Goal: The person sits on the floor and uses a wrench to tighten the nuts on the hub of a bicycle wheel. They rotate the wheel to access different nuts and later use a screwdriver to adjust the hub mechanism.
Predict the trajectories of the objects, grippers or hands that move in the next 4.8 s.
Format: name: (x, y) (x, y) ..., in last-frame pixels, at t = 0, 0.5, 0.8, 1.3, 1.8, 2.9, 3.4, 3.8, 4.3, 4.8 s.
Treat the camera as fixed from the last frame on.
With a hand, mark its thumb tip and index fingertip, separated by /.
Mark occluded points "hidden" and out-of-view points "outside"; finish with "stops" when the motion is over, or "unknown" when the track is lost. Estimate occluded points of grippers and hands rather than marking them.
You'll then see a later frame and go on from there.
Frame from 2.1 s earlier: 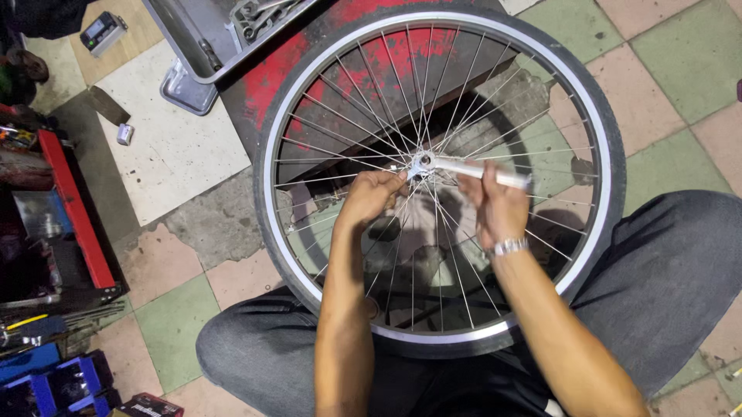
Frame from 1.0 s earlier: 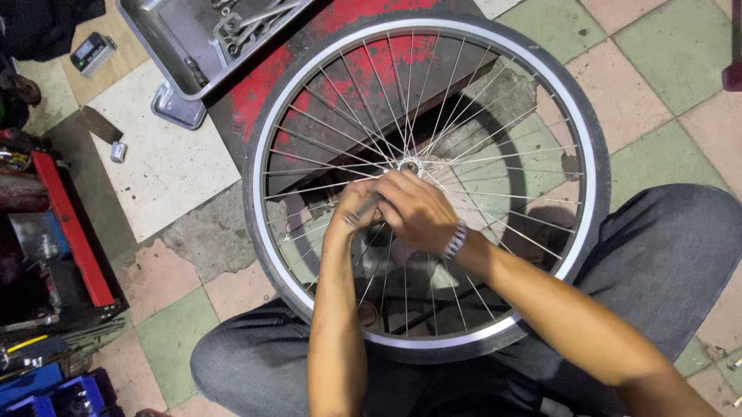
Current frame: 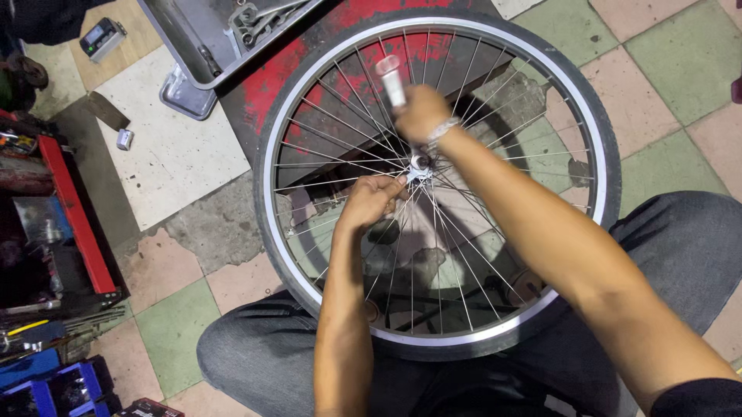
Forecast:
silver combination wrench: (403, 111) (428, 207) (462, 199) (484, 169) (458, 124) (485, 165) (378, 140) (461, 211) (406, 119) (446, 215)
right hand: (397, 115)/(400, 107) (413, 224)/(411, 205) (454, 204)/(455, 180) (495, 162)/(483, 159) (453, 118)/(452, 121) (483, 147)/(476, 154) (372, 148)/(379, 134) (444, 210)/(440, 202) (398, 127)/(405, 117) (429, 219)/(427, 206)

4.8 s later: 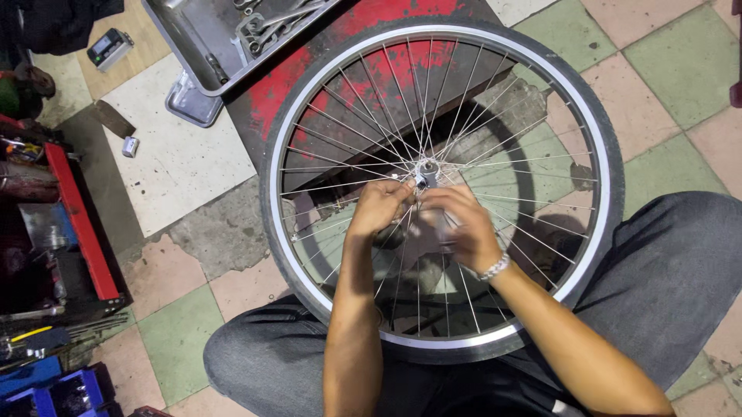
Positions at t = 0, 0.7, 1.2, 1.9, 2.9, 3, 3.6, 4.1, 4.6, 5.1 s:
silver combination wrench: (441, 214) (377, 172) (481, 161) (439, 214) (445, 211) (477, 169) (394, 160) (470, 193) (423, 120) (428, 210)
flat steel cone wrench: (410, 188) (412, 189) (413, 190) (412, 185) (408, 184) (410, 187) (396, 200) (408, 188) stops
left hand: (411, 184)/(410, 200) (403, 201)/(403, 195) (414, 186)/(412, 204) (410, 187)/(411, 200) (406, 188)/(406, 201) (410, 185)/(409, 201) (398, 201)/(402, 202) (409, 186)/(406, 203) (414, 187)/(410, 206) (407, 185)/(410, 195)
right hand: (424, 218)/(422, 206) (371, 181)/(379, 169) (488, 149)/(479, 144) (431, 209)/(417, 196) (433, 200)/(426, 185) (465, 166)/(459, 154) (380, 163)/(386, 153) (452, 193)/(446, 181) (415, 121)/(415, 121) (423, 210)/(415, 199)

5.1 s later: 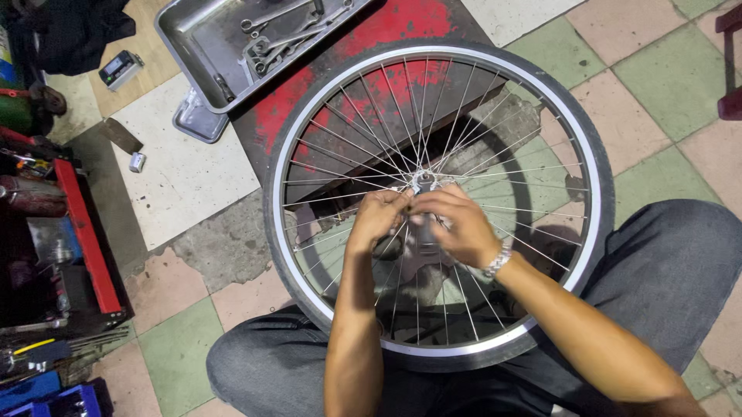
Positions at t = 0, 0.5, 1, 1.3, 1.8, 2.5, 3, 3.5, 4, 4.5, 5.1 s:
silver combination wrench: (427, 220) (427, 127) (444, 213) (474, 201) (435, 192) (435, 193) stops
flat steel cone wrench: (409, 196) (409, 198) (407, 196) (398, 207) (430, 213) stops
left hand: (407, 196)/(409, 206) (411, 194)/(408, 214) (404, 196)/(404, 211) (393, 209)/(402, 226) (407, 193)/(403, 166) (409, 186)/(402, 178) (415, 184)/(397, 180) (410, 183)/(397, 178) (412, 179)/(395, 174) (412, 173)/(393, 181) (410, 191)/(388, 159)
right hand: (422, 219)/(413, 209) (423, 133)/(422, 127) (428, 226)/(415, 211) (459, 194)/(450, 202) (421, 187)/(413, 188) (421, 187)/(409, 188) (423, 181)/(406, 187) (425, 178)/(406, 182) (428, 176)/(410, 183) (426, 175)/(408, 180) (429, 178)/(408, 177)

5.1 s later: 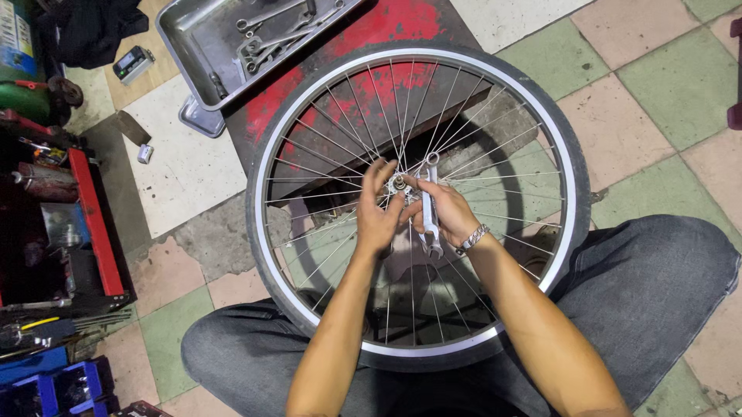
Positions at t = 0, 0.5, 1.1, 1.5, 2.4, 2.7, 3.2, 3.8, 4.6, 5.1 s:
silver combination wrench: (435, 199) (434, 199) (435, 200) (434, 204) (430, 202) (431, 202) (432, 206) (432, 203) (432, 216) (446, 216)
flat steel cone wrench: (428, 214) (427, 214) (428, 216) (427, 218) (425, 219) (427, 217) (427, 222) (429, 219) (421, 228) (387, 211)
spoked bicycle wheel: (419, 206) (416, 204) (418, 204) (418, 206) (415, 207) (413, 211) (402, 219) (410, 222) (418, 202) (419, 206)
left hand: (402, 193)/(381, 160) (397, 199)/(388, 167) (399, 201)/(387, 173) (403, 184)/(402, 168) (403, 183)/(396, 177) (410, 179)/(391, 177) (406, 183)/(397, 179) (405, 185)/(399, 181) (426, 237)/(415, 244) (378, 216)/(383, 230)
right hand: (423, 181)/(404, 178) (424, 179)/(404, 177) (424, 182)/(403, 178) (422, 182)/(404, 184) (421, 182)/(406, 190) (424, 181)/(409, 194) (421, 184)/(407, 185) (421, 184)/(405, 192) (421, 202)/(403, 199) (435, 189)/(413, 196)

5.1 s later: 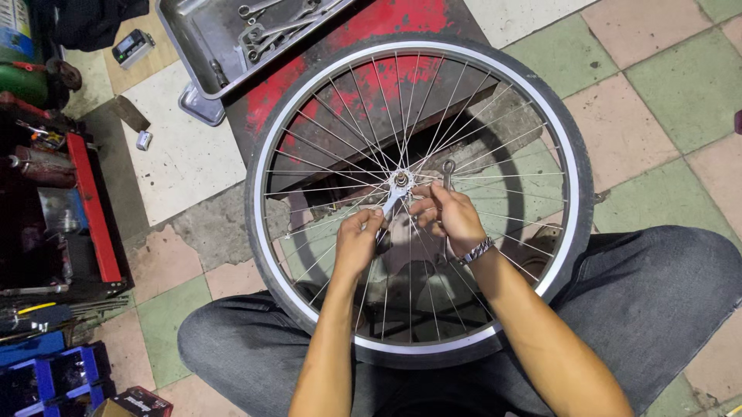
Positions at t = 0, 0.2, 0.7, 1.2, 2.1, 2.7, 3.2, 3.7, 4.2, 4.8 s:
silver combination wrench: (446, 211) (446, 211) (448, 210) (447, 219) (472, 208) (450, 215) (449, 214) (465, 171) (419, 127) (395, 216)
left hand: (379, 210)/(383, 224) (375, 204)/(375, 211) (385, 204)/(382, 216) (386, 199)/(385, 213) (392, 199)/(393, 215) stops
right hand: (437, 184)/(414, 191) (438, 184)/(415, 193) (439, 183)/(417, 194) (449, 174)/(421, 190) (491, 192)/(458, 197) (465, 205)/(439, 198) (460, 207)/(438, 197) (475, 160)/(461, 168) (409, 122)/(426, 116) (378, 254)/(374, 245)

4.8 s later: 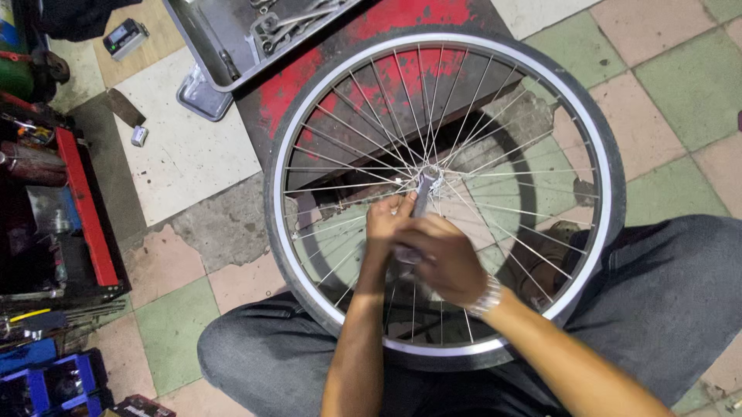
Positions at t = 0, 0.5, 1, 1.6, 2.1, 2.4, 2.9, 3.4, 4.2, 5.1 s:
silver combination wrench: (417, 215) (491, 186) (466, 121) (408, 217) (491, 198) (483, 141) (426, 122) (407, 208) (497, 175) (388, 194)
flat steel cone wrench: (410, 197) (415, 197) (420, 193) (430, 196) (421, 199) (421, 195) (419, 191) (425, 192) stops
left hand: (413, 194)/(407, 211) (415, 194)/(413, 212) (419, 193)/(416, 211) (411, 214)/(408, 213) (421, 198)/(416, 217) (421, 195)/(415, 213) (418, 194)/(419, 214) (405, 213)/(414, 209) (426, 197)/(423, 218) (419, 203)/(407, 203)
right hand: (400, 254)/(395, 245) (524, 188)/(510, 171) (480, 82)/(468, 93) (390, 244)/(386, 235) (528, 201)/(511, 185) (514, 107)/(500, 106) (411, 88)/(412, 101) (392, 240)/(388, 233) (533, 169)/(531, 157) (345, 212)/(351, 207)

